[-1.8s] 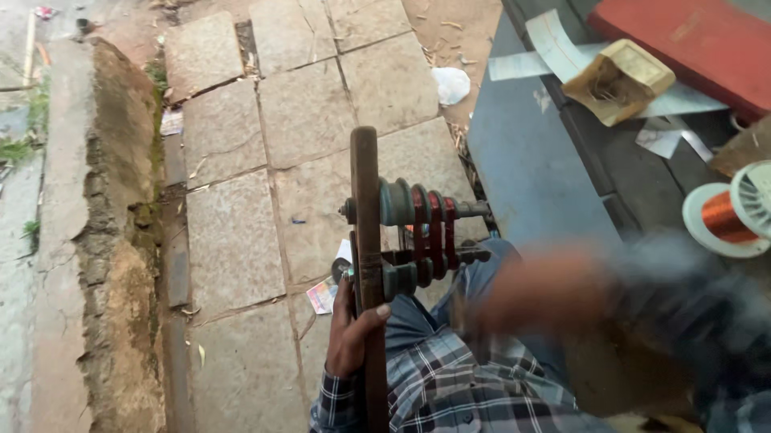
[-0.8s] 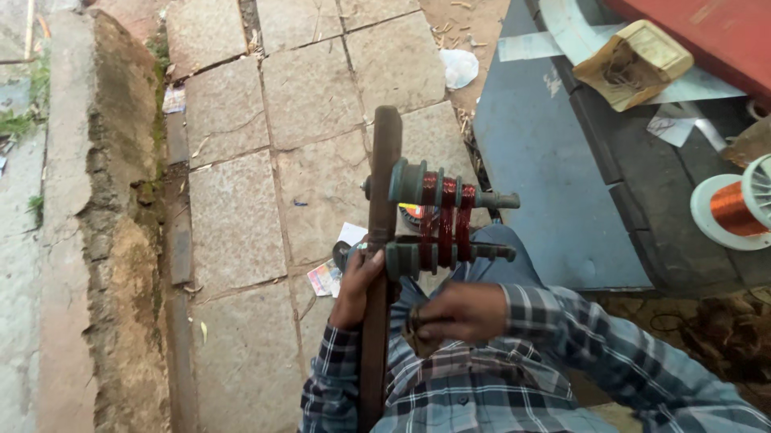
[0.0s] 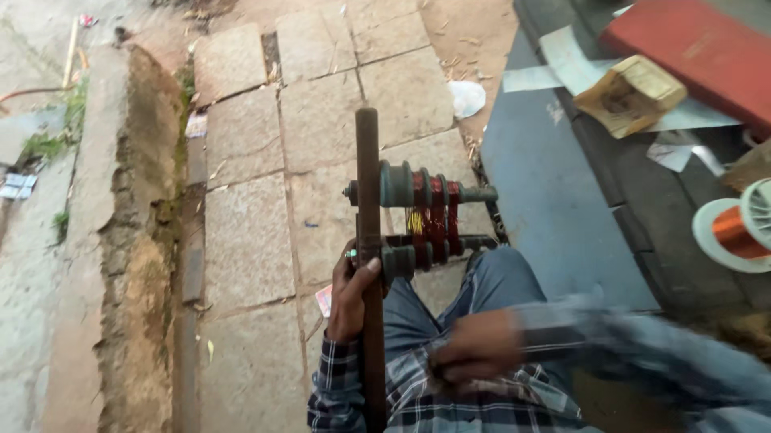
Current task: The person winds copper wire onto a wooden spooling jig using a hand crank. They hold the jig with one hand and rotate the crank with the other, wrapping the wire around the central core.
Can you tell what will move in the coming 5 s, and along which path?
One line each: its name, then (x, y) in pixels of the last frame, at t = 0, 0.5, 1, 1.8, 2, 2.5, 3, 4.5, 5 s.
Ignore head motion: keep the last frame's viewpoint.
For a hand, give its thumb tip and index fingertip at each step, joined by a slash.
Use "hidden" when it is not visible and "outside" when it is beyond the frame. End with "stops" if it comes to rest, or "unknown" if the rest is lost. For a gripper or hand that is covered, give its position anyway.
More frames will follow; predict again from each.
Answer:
wooden coil winding jig: (388, 231) (404, 235) (419, 238) (414, 244) (425, 244) (429, 240) (435, 248) (410, 244) (412, 242)
small brown cloth rag: (441, 368) (441, 347) (463, 285) (500, 181) (487, 175) (457, 159) (480, 116) (480, 246) (491, 330)
left hand: (376, 261)/(381, 242) (392, 270)/(391, 241) (406, 276)/(406, 243) (404, 278)/(399, 250) (410, 289)/(400, 244) (414, 283)/(401, 241) (419, 291)/(403, 250) (404, 279)/(393, 248) (406, 278)/(398, 252)
right hand: (465, 373)/(460, 377) (455, 345)/(440, 347) (448, 289)/(447, 288) (527, 180)/(499, 188) (457, 198)/(441, 204) (465, 167)/(453, 171) (486, 123)/(467, 128) (523, 251)/(506, 265) (529, 343)/(507, 354)

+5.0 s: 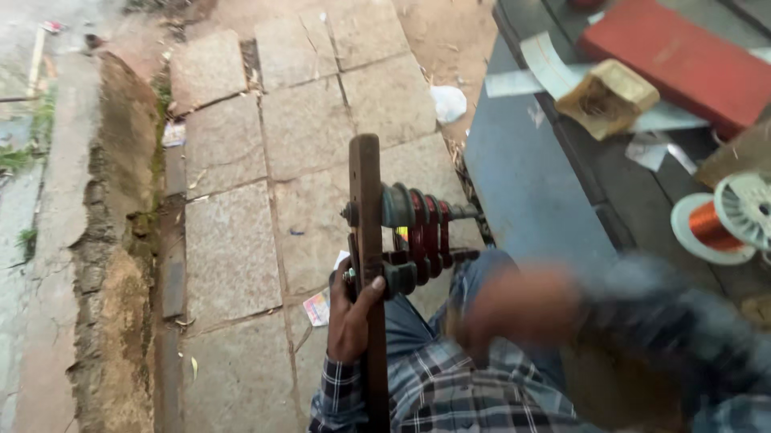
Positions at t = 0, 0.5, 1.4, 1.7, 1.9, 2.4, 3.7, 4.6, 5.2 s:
wooden coil winding jig: (385, 248) (388, 251) (413, 258) (386, 253) (417, 261) (420, 265) (400, 254) (422, 263) (408, 256)
small brown cloth rag: (466, 331) (456, 382) (466, 299) (469, 273) (441, 150) (453, 142) (421, 315) (444, 156) (428, 161)
left hand: (380, 284)/(371, 259) (382, 283)/(370, 255) (395, 303)/(382, 259) (378, 287)/(369, 256) (400, 304)/(388, 261) (407, 303)/(393, 266) (389, 291)/(377, 254) (406, 305)/(394, 264) (392, 299)/(381, 258)
right hand: (502, 342)/(482, 354) (470, 382)/(452, 395) (425, 203)/(421, 204) (523, 267)/(474, 283) (459, 157)/(441, 157) (465, 149)/(449, 147) (434, 302)/(428, 302) (457, 163)/(434, 158) (426, 215)/(410, 217)

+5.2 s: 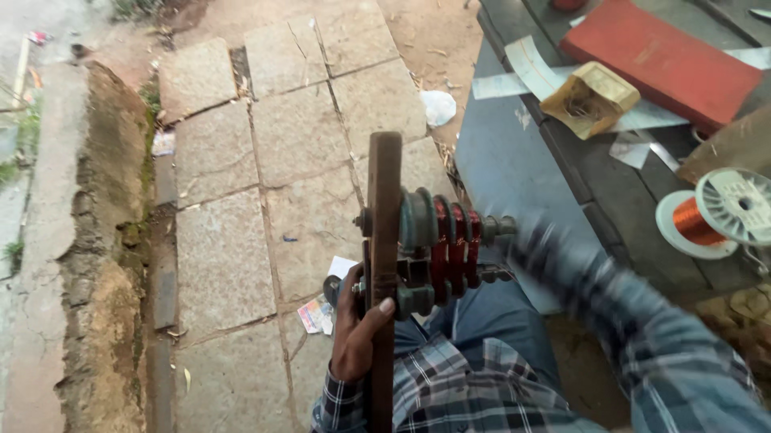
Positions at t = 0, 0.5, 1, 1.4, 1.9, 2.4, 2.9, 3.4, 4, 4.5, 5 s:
wooden coil winding jig: (402, 262) (398, 263) (406, 270) (392, 263) (382, 258) (381, 254) (376, 249) (382, 251) (395, 258) (390, 262) (403, 262)
small brown cloth rag: (423, 170) (411, 173) (430, 147) (455, 263) (458, 310) (451, 324) (448, 330) (446, 372) (459, 334) (433, 375) hidden
left hand: (385, 304)/(376, 264) (382, 304)/(373, 266) (392, 311)/(383, 275) (383, 298)/(375, 267) (375, 296)/(368, 267) (373, 291)/(361, 265) (367, 285)/(358, 258) (374, 285)/(368, 257) (383, 293)/(375, 262) (379, 294)/(371, 263) (388, 300)/(383, 264)
right hand: (421, 222)/(406, 224) (419, 199)/(399, 195) (442, 162)/(425, 159) (488, 259)/(457, 274) (475, 300)/(464, 304) (476, 330)/(450, 330) (478, 344)/(457, 358) (474, 375)/(461, 385) (485, 336)/(463, 342) (446, 372)/(438, 374) (429, 304)/(421, 308)

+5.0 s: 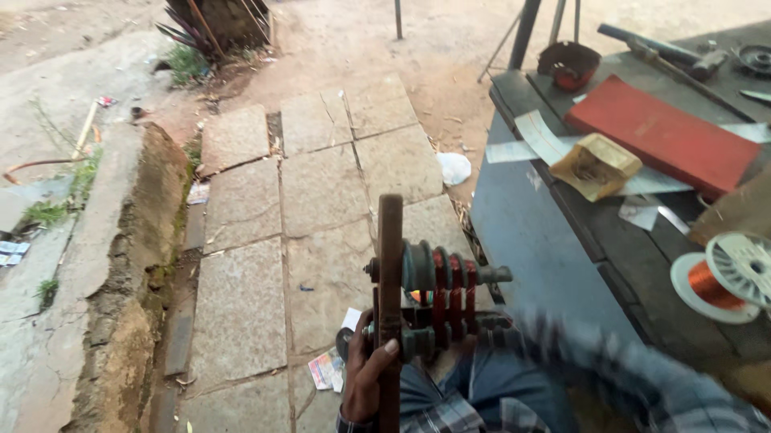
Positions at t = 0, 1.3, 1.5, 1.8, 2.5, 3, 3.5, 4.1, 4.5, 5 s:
wooden coil winding jig: (407, 307) (395, 308) (406, 316) (400, 306) (398, 301) (394, 305) (399, 305) (405, 307) (398, 303) (371, 296)
small brown cloth rag: hidden (456, 417) (453, 203) (436, 419) (471, 394) (448, 426) outside (460, 410) (462, 371) (430, 401)
left hand: (391, 343)/(388, 308) (381, 340)/(372, 308) (392, 351)/(385, 316) (388, 339)/(377, 306) (385, 335)/(373, 306) (384, 338)/(375, 311) (390, 335)/(383, 307) (394, 336)/(387, 309) (390, 334)/(380, 311) (366, 333)/(357, 307)
right hand: (432, 351)/(424, 355) (485, 423)/(463, 425) (483, 214)/(466, 215) (452, 414)/(441, 424) (493, 383)/(467, 390) (471, 427)/outside outside (475, 414)/(475, 415) (470, 385)/(456, 380) (446, 417)/(456, 413)

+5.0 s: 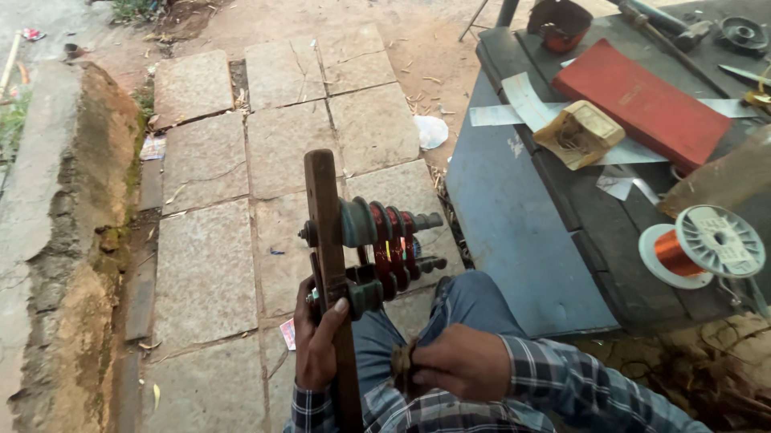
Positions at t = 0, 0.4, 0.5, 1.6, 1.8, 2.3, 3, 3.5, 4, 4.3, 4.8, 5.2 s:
wooden coil winding jig: (348, 265) (370, 266) (371, 266) (358, 265) (355, 266) (351, 265) (361, 270) (360, 271) (354, 267) (384, 276) (377, 277) (366, 269)
small brown cloth rag: (406, 368) (401, 363) (402, 362) (395, 379) (397, 381) (390, 379) (440, 211) (448, 368) (403, 386) (431, 145) (438, 195) (441, 394)
left hand: (343, 302)/(334, 275) (361, 296)/(354, 278) (362, 296)/(356, 278) (350, 300)/(344, 278) (347, 301)/(342, 279) (341, 299)/(336, 279) (354, 305)/(345, 275) (352, 305)/(346, 278) (348, 301)/(344, 274) (370, 316)/(364, 278) (366, 317)/(358, 280) (357, 304)/(348, 273)
right hand: (422, 383)/(432, 378) (413, 377)/(417, 373) (413, 378)/(422, 373) (410, 397)/(421, 392) (413, 400)/(421, 394) (407, 397)/(414, 390) (484, 220)/(466, 213) (479, 379)/(444, 378) (435, 384)/(414, 389) (454, 159)/(426, 146) (477, 200)/(453, 203) (462, 385)/(448, 389)

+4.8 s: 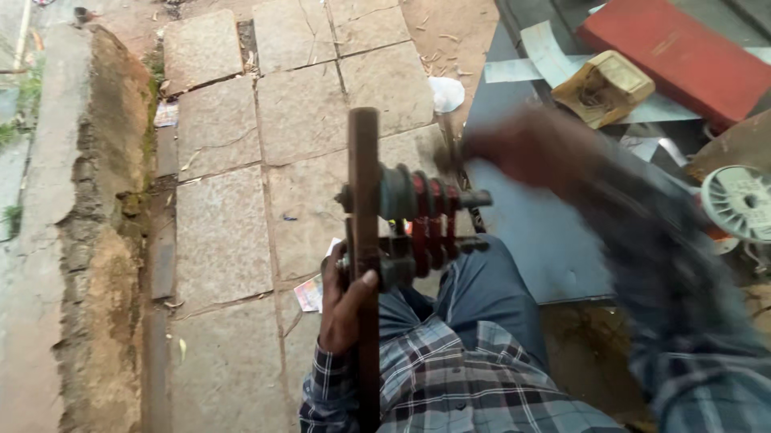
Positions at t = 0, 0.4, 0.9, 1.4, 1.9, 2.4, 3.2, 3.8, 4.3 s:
wooden coil winding jig: (382, 238) (371, 230) (376, 233) (371, 229) (390, 235) (407, 237) (383, 233) (402, 233) (400, 227)
small brown cloth rag: (446, 153) (447, 351) (424, 352) (406, 349) hidden hidden hidden hidden hidden
left hand: (371, 277)/(363, 241) (362, 265)/(353, 235) (366, 267)/(355, 235) (363, 265)/(352, 230) (377, 268)/(363, 229) (389, 276)/(378, 235) (368, 268)/(366, 238) (394, 283)/(380, 241) (386, 264)/(384, 244)
right hand: (487, 157)/(461, 161) (468, 343)/(454, 347) (452, 358)/(417, 374) (434, 307)/(427, 318) (426, 306)/(413, 304) (423, 231)/(412, 234) (416, 256)/(402, 253) (429, 283)/(416, 278) (426, 280)/(413, 274)

